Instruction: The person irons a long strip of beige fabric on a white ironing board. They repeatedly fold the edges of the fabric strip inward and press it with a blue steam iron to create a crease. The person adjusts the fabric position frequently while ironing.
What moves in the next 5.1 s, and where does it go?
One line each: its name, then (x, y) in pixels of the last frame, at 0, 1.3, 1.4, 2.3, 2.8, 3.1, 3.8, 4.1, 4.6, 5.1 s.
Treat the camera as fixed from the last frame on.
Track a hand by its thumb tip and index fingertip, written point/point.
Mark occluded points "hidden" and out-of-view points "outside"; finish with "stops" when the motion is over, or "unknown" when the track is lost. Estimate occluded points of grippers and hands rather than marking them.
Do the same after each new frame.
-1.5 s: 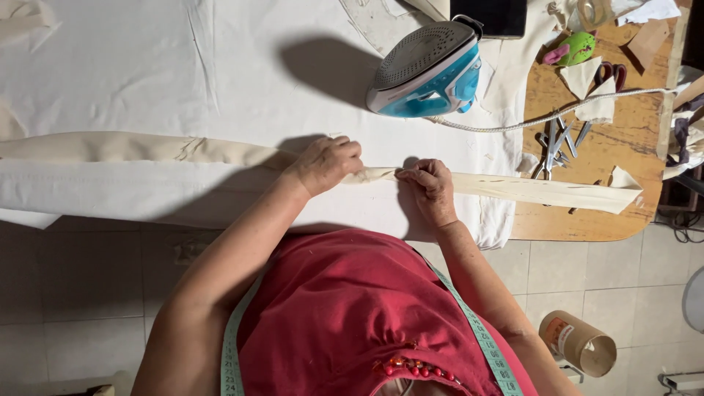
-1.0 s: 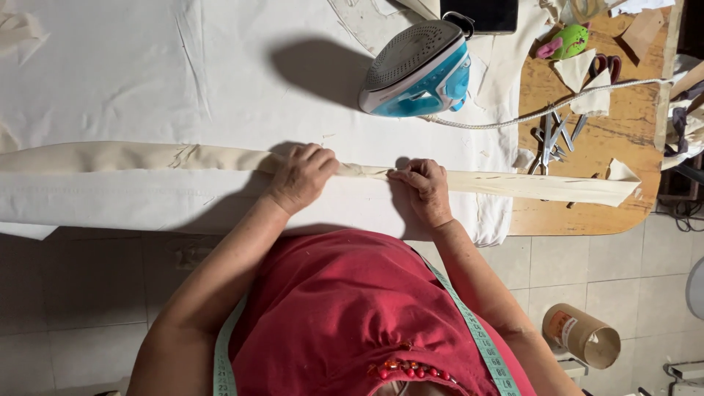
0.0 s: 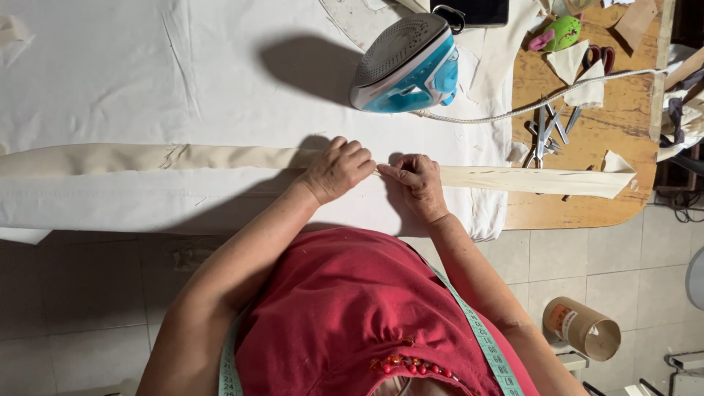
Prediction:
blue and white steam iron: (409, 66) (455, 142) (466, 166) (463, 175) (430, 170) (424, 172) stops
long beige fabric strip: (336, 165) (348, 166) (347, 166) (344, 164) (331, 162) (326, 160) (317, 154) (318, 153) (320, 161) (323, 159)
left hand: (371, 163)/(364, 170) (362, 163)/(361, 170) (362, 162)/(362, 170) (363, 162)/(361, 168) (351, 162)/(353, 160) (329, 153)/(326, 156) (287, 148)/(284, 148) (287, 146)/(282, 142) (346, 166)/(343, 163) (341, 155)/(339, 156)
right hand: (392, 172)/(381, 169) (453, 154)/(480, 128) (468, 178)/(490, 157) (465, 187)/(477, 167) (429, 184)/(445, 161) (421, 183)/(439, 159) (417, 179)/(437, 159) (409, 174)/(430, 155) (416, 177)/(438, 156) (419, 182)/(438, 160)

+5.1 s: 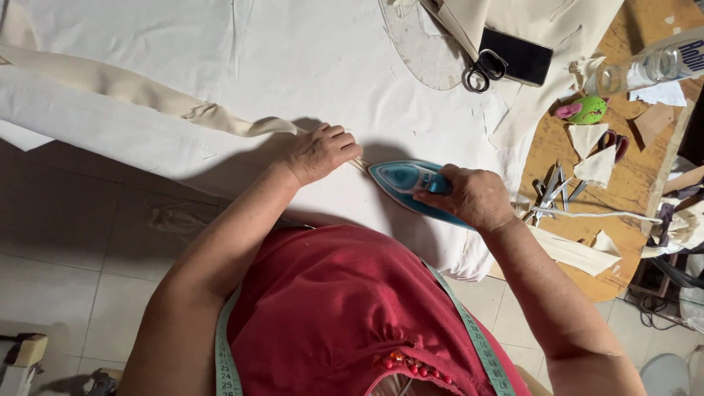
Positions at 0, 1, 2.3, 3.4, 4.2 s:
blue and white steam iron: (427, 190) (427, 187) (411, 182) (410, 186) (403, 184)
left hand: (354, 153)/(352, 153) (349, 151)/(348, 157) (337, 153)/(336, 147) (343, 156)/(337, 160) (328, 147)/(325, 155)
right hand: (421, 198)/(444, 183) (417, 191)/(441, 177) (403, 188)/(426, 173) (400, 186)/(425, 175) (393, 187)/(418, 173)

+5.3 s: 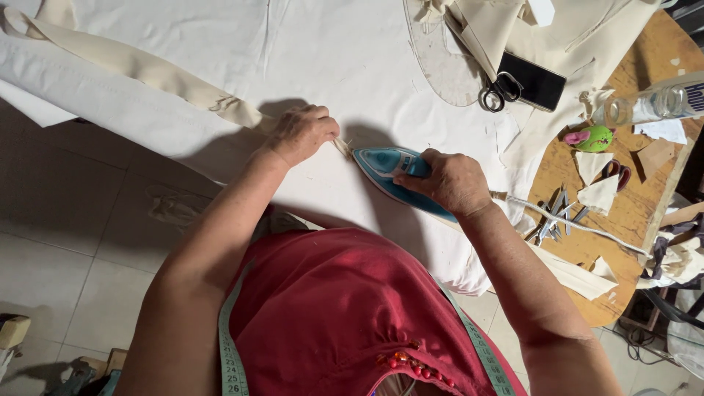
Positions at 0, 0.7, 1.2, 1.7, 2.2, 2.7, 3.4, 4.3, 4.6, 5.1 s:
blue and white steam iron: (409, 179) (409, 180) (404, 175) (399, 167) (425, 156) (491, 129) (493, 139) stops
long beige fabric strip: (341, 145) (340, 145) (337, 145) (333, 142) (340, 148) (339, 151) (348, 156) (404, 188) (410, 188) (411, 183)
left hand: (334, 136)/(331, 136) (317, 130)/(320, 132) (294, 108)/(296, 108) (273, 109)/(294, 103) (330, 142)/(327, 138) (327, 143)/(324, 139) (341, 152)/(336, 150) (374, 166)/(372, 169) (326, 130)/(322, 138) (380, 188)/(383, 176)
right hand: (399, 182)/(423, 169) (400, 183)/(423, 168) (395, 179)/(417, 162) (390, 172)/(422, 158) (418, 151)/(442, 146) (496, 151)/(511, 134) (443, 221)/(459, 220) (414, 202)/(421, 194) (420, 199)/(423, 195) (423, 196)/(428, 192)

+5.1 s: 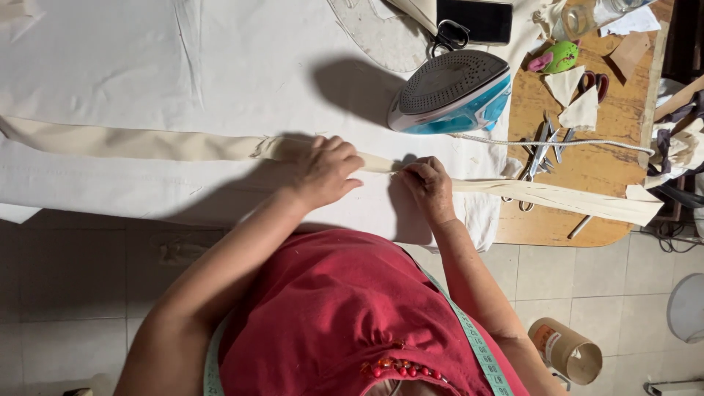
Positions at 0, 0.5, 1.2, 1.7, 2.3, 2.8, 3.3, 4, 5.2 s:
left hand: (356, 181)/(355, 168) (364, 152)/(357, 153) (367, 148)/(362, 160) (375, 169)/(363, 169) (369, 164)/(365, 166) (368, 172)/(365, 171) (361, 159)/(357, 159) (348, 154)/(345, 153) (366, 164)/(356, 163)
right hand: (402, 173)/(406, 168) (411, 169)/(416, 166) (376, 169)/(376, 183) (381, 169)/(376, 179) (376, 169)/(373, 185) (377, 174)/(374, 182) (384, 177)/(376, 179) (392, 168)/(393, 164) (394, 171)/(389, 168)

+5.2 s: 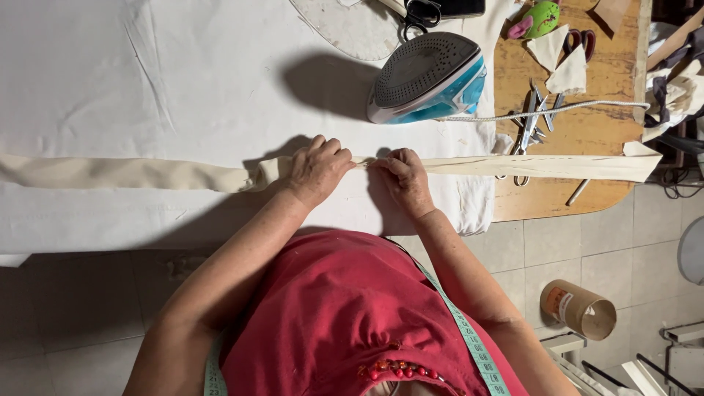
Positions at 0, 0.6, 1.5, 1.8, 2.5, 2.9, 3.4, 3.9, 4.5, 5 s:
long beige fabric strip: (365, 162) (360, 163) (356, 163) (353, 163) (350, 165) (348, 164) (349, 164) (353, 164) stops
left hand: (352, 164)/(341, 165) (345, 160)/(340, 159) (340, 163)/(338, 160) stops
right hand: (381, 167)/(375, 164) (372, 168)/(369, 165) (363, 165)/(371, 162) (362, 167)/(370, 163) (353, 165)/(367, 161) (354, 162)/(368, 160) (353, 163)/(369, 160) (357, 168)/(366, 162) (358, 165)/(369, 161) (363, 161)/(371, 159)

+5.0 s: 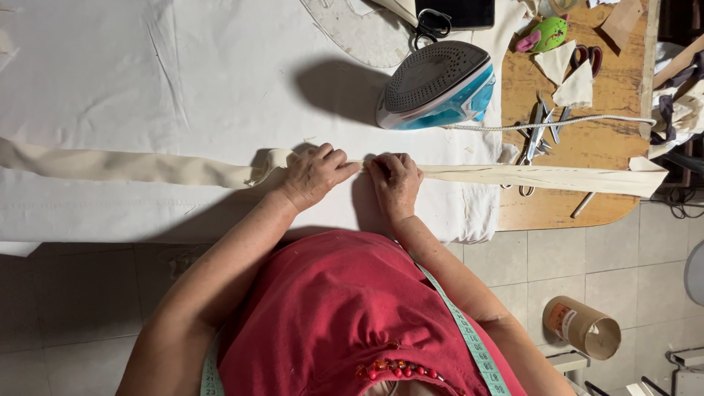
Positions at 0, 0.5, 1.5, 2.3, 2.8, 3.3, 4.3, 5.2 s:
blue and white steam iron: (438, 87) (438, 87) (438, 87) (438, 87) (438, 87) (438, 87) (442, 144) (429, 170)
long beige fabric strip: (363, 166) (365, 167) (362, 166) (367, 165) (373, 167) (374, 168) (377, 170) (363, 166)
left hand: (343, 163)/(349, 170) (340, 163)/(345, 172) (338, 162)/(340, 171) (347, 169)/(350, 175) (350, 171)/(348, 179) (357, 177)/(370, 168) (364, 192)/(368, 174) (348, 166)/(353, 166)
right hand: (368, 163)/(375, 161) (376, 162)/(379, 159) (370, 169)/(367, 166) (387, 167)/(376, 165) (400, 170)/(385, 166) (382, 177)/(373, 169) (443, 151)/(470, 131) (427, 185)/(452, 164)

